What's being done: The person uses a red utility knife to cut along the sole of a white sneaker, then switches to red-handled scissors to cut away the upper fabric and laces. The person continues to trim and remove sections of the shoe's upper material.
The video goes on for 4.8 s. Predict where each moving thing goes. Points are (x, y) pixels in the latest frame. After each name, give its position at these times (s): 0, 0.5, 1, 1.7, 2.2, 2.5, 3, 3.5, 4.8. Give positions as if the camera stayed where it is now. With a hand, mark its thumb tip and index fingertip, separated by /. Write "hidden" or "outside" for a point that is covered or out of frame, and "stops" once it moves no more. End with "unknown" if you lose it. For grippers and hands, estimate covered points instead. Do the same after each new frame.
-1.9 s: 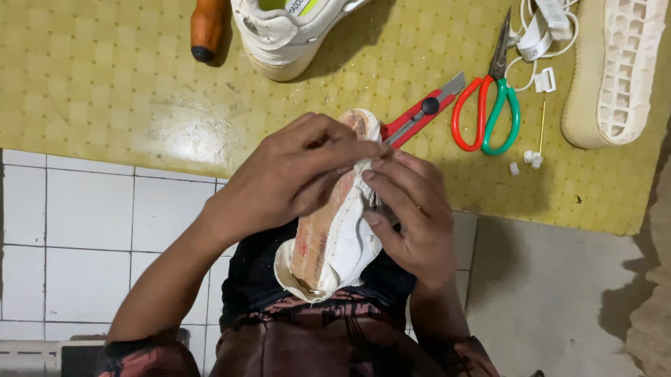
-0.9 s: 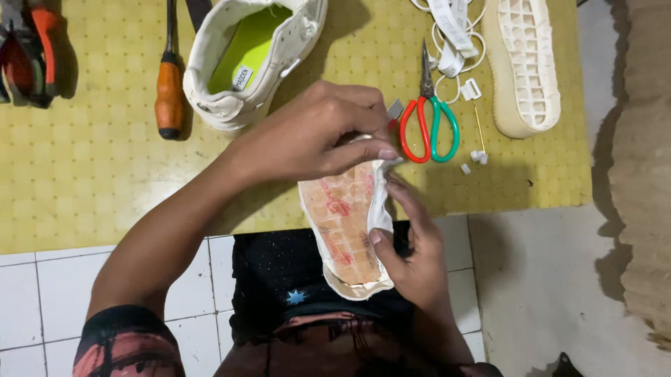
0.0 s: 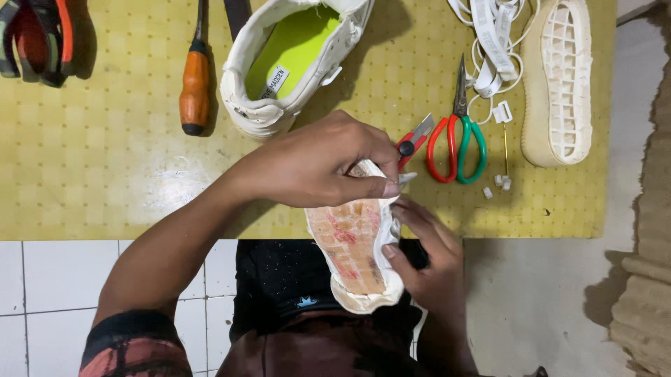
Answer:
white sneaker upper without sole: (356, 232) (381, 235) (387, 238) (383, 241) (380, 241) (380, 242) (397, 231) (366, 228) (369, 267)
scissors with red and green handles: (458, 126) (458, 123) (478, 237) (438, 290) (441, 296) (440, 297) (441, 287) (403, 290) (453, 293)
left hand: (399, 197)/(391, 198) (417, 206)/(411, 211) (420, 203)/(408, 209) (420, 216)/(408, 221) (418, 217)/(409, 222) (418, 219)/(408, 221) (419, 207)/(418, 210) (339, 187)/(347, 192) (402, 237)/(397, 230)
right hand: (393, 246)/(403, 214) (455, 169)/(466, 141) (453, 269)/(483, 209) (411, 321)/(433, 264) (416, 336)/(429, 268) (418, 336)/(428, 272) (417, 320)/(437, 266) (389, 331)/(396, 275) (436, 335)/(441, 267)

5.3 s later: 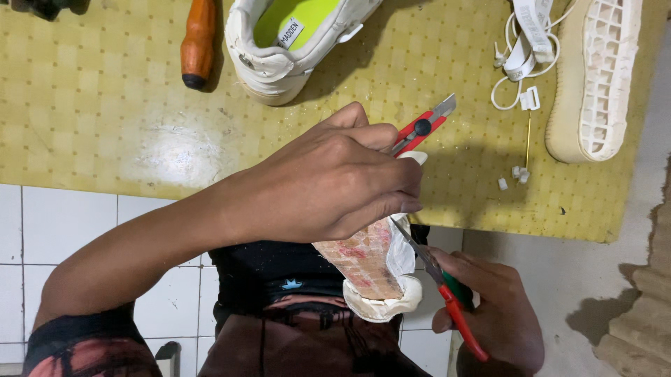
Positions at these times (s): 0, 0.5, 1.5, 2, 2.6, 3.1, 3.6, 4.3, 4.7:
white sneaker upper without sole: (372, 246) (369, 246) outside outside outside outside outside (349, 283) (344, 283)
scissors with red and green handles: (445, 287) (439, 281) (384, 278) (291, 342) (298, 301) (349, 283) (412, 269) (422, 278) (421, 282)
left hand: (418, 210)/(407, 203) (416, 206)/(398, 198) (255, 332)/(230, 307) outside outside outside (302, 330)/(292, 298) (383, 243)/(370, 233) (375, 247)/(367, 233)
right hand: (421, 328)/(433, 260) (427, 319)/(421, 255) (383, 320)/(355, 254) outside/(254, 328) (321, 324)/(270, 305) (358, 337)/(328, 257) (410, 319)/(386, 243) (404, 323)/(401, 250) (405, 325)/(403, 256)

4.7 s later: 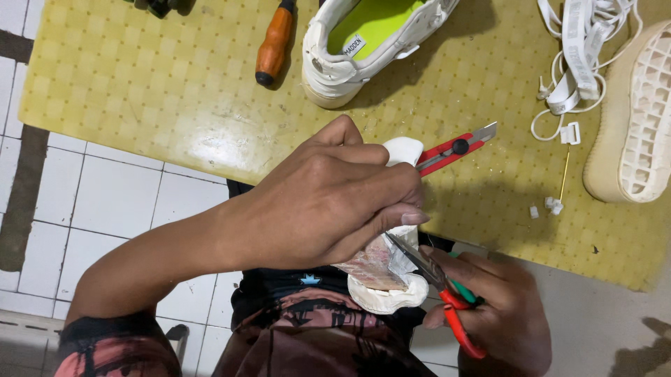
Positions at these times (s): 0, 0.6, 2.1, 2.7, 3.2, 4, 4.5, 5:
white sneaker upper without sole: (382, 249) (385, 260) (389, 264) (422, 224) (420, 223) (386, 181) (372, 187) (373, 189)
scissors with red and green handles: (443, 289) (444, 299) (449, 299) (458, 289) (451, 285) (448, 276) (408, 290) (399, 292)
left hand: (417, 217)/(408, 210) (416, 233)/(404, 232) (417, 223)/(407, 227) (387, 202)/(389, 225) (388, 211)/(388, 225) (313, 193)/(309, 172) (309, 174)/(289, 162) (310, 177)/(295, 185)
right hand: (422, 330)/(429, 259) (418, 333)/(430, 264) (426, 332)/(434, 269) (427, 287)/(470, 319) (417, 290)/(455, 278) (421, 280)/(435, 253) (384, 294)/(402, 259) (404, 324)/(375, 281)

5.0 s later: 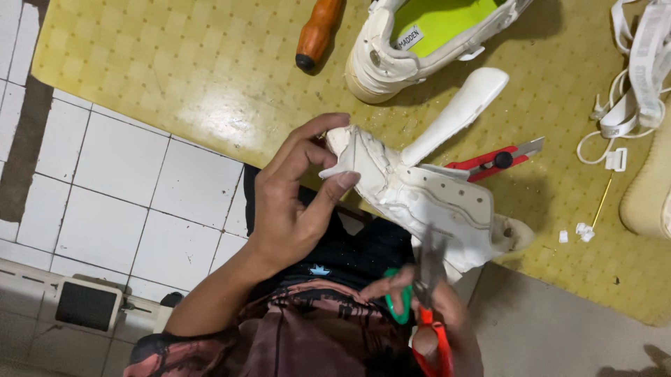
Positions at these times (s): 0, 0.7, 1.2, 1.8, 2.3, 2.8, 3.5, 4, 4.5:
white sneaker upper without sole: (419, 199) (425, 214) (424, 225) (429, 229) stops
scissors with red and green handles: (424, 304) (414, 293) (418, 301) (418, 305) (423, 308) (428, 311) (423, 312) (421, 312) (426, 312)
left hand: (351, 177)/(332, 183) (357, 205)/(347, 208) (361, 219)/(353, 220) (362, 224)/(350, 221) (370, 230)/(362, 226) (369, 230)/(361, 229) (369, 232)/(361, 229) (368, 235)/(362, 234) (374, 229)/(366, 225)
right hand: (428, 340)/(397, 287) (446, 308)/(378, 312) (451, 323)/(381, 320) (449, 331)/(381, 325) (462, 335)/(388, 331) (468, 335)/(391, 336) (464, 341)/(387, 336) (464, 344)/(387, 335) (472, 343)/(391, 335)

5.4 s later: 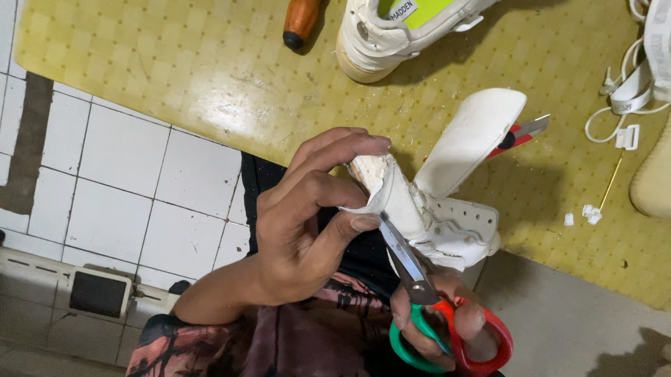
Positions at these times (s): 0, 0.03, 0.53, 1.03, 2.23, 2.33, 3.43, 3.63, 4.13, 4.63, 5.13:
white sneaker upper without sole: (426, 214) (426, 214) (425, 216) (424, 213) (432, 201) (436, 200) (461, 221) (509, 261) (487, 220) (589, 218) (567, 192)
scissors with red and green handles: (430, 299) (431, 300) (435, 300) (435, 294) (448, 282) (447, 293) (482, 298) (511, 303) (474, 261) (489, 284) (472, 281)
left hand: (370, 215)/(360, 214) (371, 216)/(361, 213) (369, 200)/(368, 205) (395, 204)/(379, 197) (414, 177)/(423, 180) (413, 177)/(417, 182) (452, 206)/(445, 213) (563, 223)/(556, 221) (571, 188)/(562, 199) (641, 213)/(609, 198) (624, 172)/(592, 186)
right hand: (479, 333)/(399, 326) (480, 333)/(401, 327) (485, 332)/(409, 332) (487, 324)/(401, 317) (494, 325)/(409, 293) (467, 337)/(408, 287) (447, 313)/(472, 262) (460, 327)/(489, 274) (439, 294)/(465, 224) (461, 330)/(472, 249) (436, 322)/(464, 250)

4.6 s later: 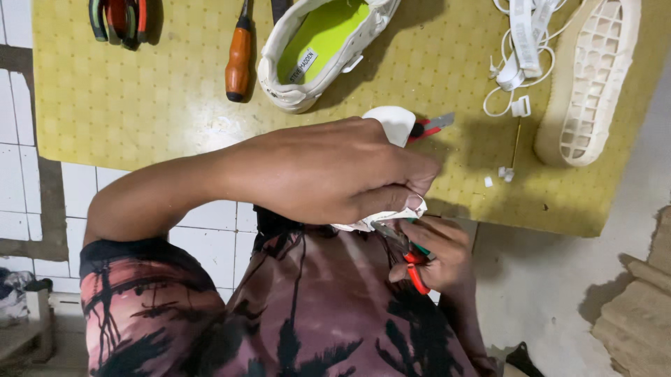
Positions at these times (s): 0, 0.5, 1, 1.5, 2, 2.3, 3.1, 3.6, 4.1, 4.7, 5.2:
white sneaker upper without sole: (388, 215) (355, 210) (360, 214) (364, 217) (363, 220) (357, 219) (360, 228) (348, 229) (355, 233) (348, 237) (336, 236)
scissors with red and green handles: (409, 251) (393, 252) (398, 257) (402, 260) (405, 259) (407, 262) (408, 265) (409, 267) (409, 270) (411, 275) (459, 216)
left hand: (413, 207)/(397, 202) (374, 197)/(369, 204) (373, 199)/(363, 206) (377, 203)/(364, 209) (373, 196)/(374, 206) (374, 193)/(371, 203) (348, 193)/(382, 206) (366, 201)/(385, 206) (365, 201)/(398, 198) (361, 205)/(387, 207) (344, 214)/(347, 224)
right hand: (391, 287)/(397, 228) (371, 285)/(386, 231) (371, 288)/(392, 236) (377, 294)/(395, 238) (376, 288)/(406, 249) (381, 297)/(398, 243) (380, 298)/(399, 242) (379, 299)/(396, 239) (381, 306)/(398, 247) (380, 302)/(391, 244) (401, 244)/(432, 213)

